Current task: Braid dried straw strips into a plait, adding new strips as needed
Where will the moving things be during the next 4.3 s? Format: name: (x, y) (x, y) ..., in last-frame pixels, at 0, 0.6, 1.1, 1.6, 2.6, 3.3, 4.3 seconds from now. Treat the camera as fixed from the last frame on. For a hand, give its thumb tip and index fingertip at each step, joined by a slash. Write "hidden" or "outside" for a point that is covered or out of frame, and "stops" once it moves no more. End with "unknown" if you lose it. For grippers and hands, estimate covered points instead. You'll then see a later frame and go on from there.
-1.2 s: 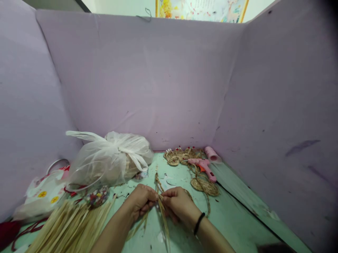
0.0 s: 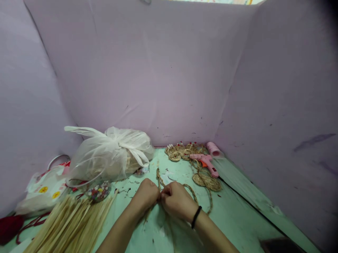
braided straw plait: (160, 192) (161, 192) (161, 191) (162, 192) (162, 192) (167, 188) (163, 195)
left hand: (159, 197)/(157, 197) (160, 196)/(154, 198) (160, 200)/(159, 201) (161, 198)/(161, 198) (158, 199)/(159, 202) (170, 211)/(172, 204) (161, 200)/(161, 202)
right hand: (166, 199)/(162, 205) (170, 201)/(162, 207) (169, 202)/(163, 204) (164, 196)/(164, 193) (165, 196)/(163, 198) (170, 199)/(167, 195) (169, 198)/(166, 200)

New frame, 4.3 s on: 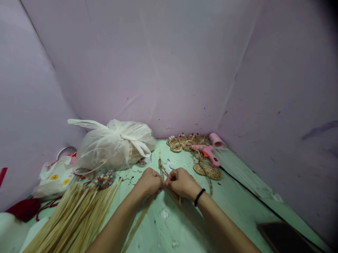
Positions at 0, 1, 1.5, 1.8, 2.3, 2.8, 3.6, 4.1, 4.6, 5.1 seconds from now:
left hand: (162, 187)/(162, 189) (163, 184)/(160, 186) (157, 188)/(158, 192) (170, 195)/(169, 193) (164, 185)/(166, 188) (163, 189)/(160, 186) (160, 185)/(156, 185) (160, 190)/(161, 191) (113, 174)/(115, 177) (120, 184)/(121, 178)
right hand: (170, 186)/(167, 188) (165, 185)/(162, 181) (166, 187)/(167, 187) (167, 187)/(169, 186) (168, 187)/(169, 185) (170, 188)/(171, 192) (176, 178)/(173, 175) (165, 188)/(166, 190) stops

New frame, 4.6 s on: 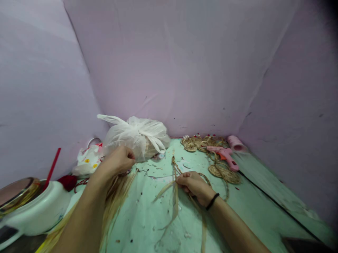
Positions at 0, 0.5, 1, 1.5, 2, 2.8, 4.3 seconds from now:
dried straw strip: hidden hidden (153, 199) (161, 195) (160, 209) (190, 212) hidden
left hand: (132, 164)/(133, 166) (137, 173)/(137, 169) (164, 179)/(166, 183) (168, 182)/(170, 185) (176, 180)/(169, 184) (182, 181)/(173, 181) (175, 184)/(171, 182)

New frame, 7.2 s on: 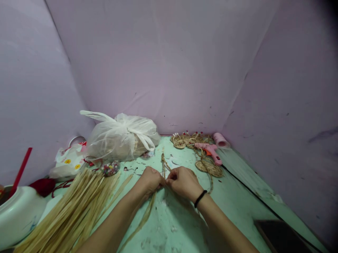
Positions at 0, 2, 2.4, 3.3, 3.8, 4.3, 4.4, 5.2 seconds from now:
left hand: (164, 184)/(162, 185) (167, 192)/(166, 193) (168, 186)/(167, 190) (165, 188)/(164, 192) (165, 187)/(162, 188) (161, 194)/(160, 199) (164, 197)/(164, 202) (165, 187)/(166, 191)
right hand: (170, 182)/(168, 184) (168, 187)/(166, 185) (166, 186)/(166, 184) (170, 193)/(166, 197) (168, 184)/(168, 186) (167, 188)/(168, 191) (167, 188)/(166, 189) (167, 190)/(166, 188)

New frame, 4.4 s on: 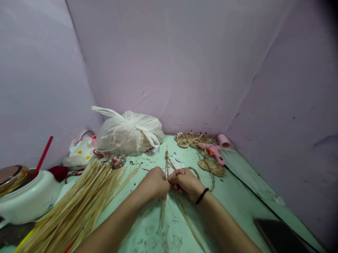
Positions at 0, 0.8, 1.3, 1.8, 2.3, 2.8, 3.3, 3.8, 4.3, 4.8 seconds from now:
dried straw strip: (124, 185) (124, 185) (124, 185) (124, 185) (124, 185) (124, 185) (124, 185) (124, 185) (119, 192) (142, 198)
left hand: (167, 190)/(167, 194) (169, 181)/(169, 184) (168, 182)/(165, 183) (170, 181)/(171, 185) (168, 183)/(165, 183) (169, 182)/(166, 183) (165, 185)/(164, 188) (129, 167)/(131, 168) (132, 172)/(133, 172) (156, 182)/(157, 183)
right hand: (171, 182)/(170, 183) (170, 183)/(170, 182) (173, 185)/(171, 181) (172, 183)/(171, 178) (177, 186)/(173, 189) (177, 176)/(176, 179) (170, 183)/(171, 185) stops

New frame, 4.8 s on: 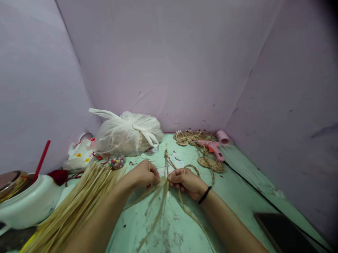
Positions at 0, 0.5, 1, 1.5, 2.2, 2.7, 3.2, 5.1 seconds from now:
dried straw strip: (142, 198) (146, 206) (157, 218) (169, 215) (174, 216) hidden hidden hidden
left hand: (156, 181)/(157, 182) (166, 181)/(163, 187) (167, 182)/(169, 185) (174, 181)/(169, 182) (171, 182)/(168, 185) (167, 183)/(164, 182) (165, 181)/(162, 180) unknown
right hand: (169, 180)/(169, 182) (169, 180)/(170, 181) (170, 181)/(170, 181) (170, 181)/(171, 181) (170, 180)/(171, 182) (173, 184)/(172, 184) (174, 187)/(170, 191) (170, 185)/(168, 184)

